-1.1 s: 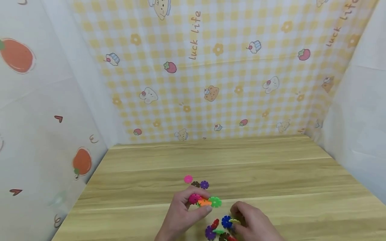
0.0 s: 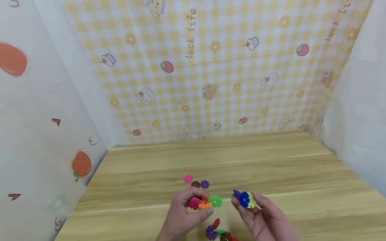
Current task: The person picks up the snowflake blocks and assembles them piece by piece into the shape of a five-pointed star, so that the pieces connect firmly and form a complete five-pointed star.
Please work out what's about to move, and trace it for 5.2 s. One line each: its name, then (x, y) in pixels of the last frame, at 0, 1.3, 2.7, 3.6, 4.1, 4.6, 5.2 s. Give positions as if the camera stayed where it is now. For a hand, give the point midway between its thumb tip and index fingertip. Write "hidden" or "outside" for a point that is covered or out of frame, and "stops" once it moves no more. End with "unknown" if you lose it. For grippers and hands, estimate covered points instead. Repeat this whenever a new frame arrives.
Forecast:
pink, orange and green snowflake block assembly: (206, 203) (207, 208) stops
blue and yellow snowflake block cluster: (245, 199) (244, 203) (232, 210) (228, 208) (231, 205) stops
left hand: (209, 205) (211, 211) (217, 217) (214, 213) (216, 215) (217, 216) (216, 212)
right hand: (249, 196) (242, 199) (225, 212) (222, 208) (226, 204) stops

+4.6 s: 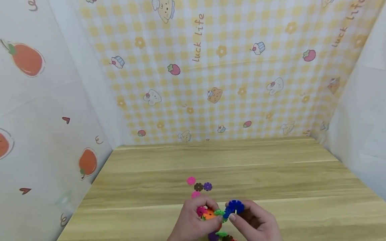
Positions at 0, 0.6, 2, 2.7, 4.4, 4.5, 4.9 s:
pink, orange and green snowflake block assembly: (209, 214) (209, 212) (224, 233) (224, 228) hidden hidden (205, 212)
blue and yellow snowflake block cluster: (234, 209) (233, 206) (223, 216) (221, 213) hidden hidden (195, 195)
purple snowflake block: (207, 187) (207, 187) (207, 187) (207, 187) (207, 188) (207, 189) (222, 197)
right hand: (228, 210) (230, 210) (225, 216) (228, 210) (202, 191) (203, 194) (221, 203)

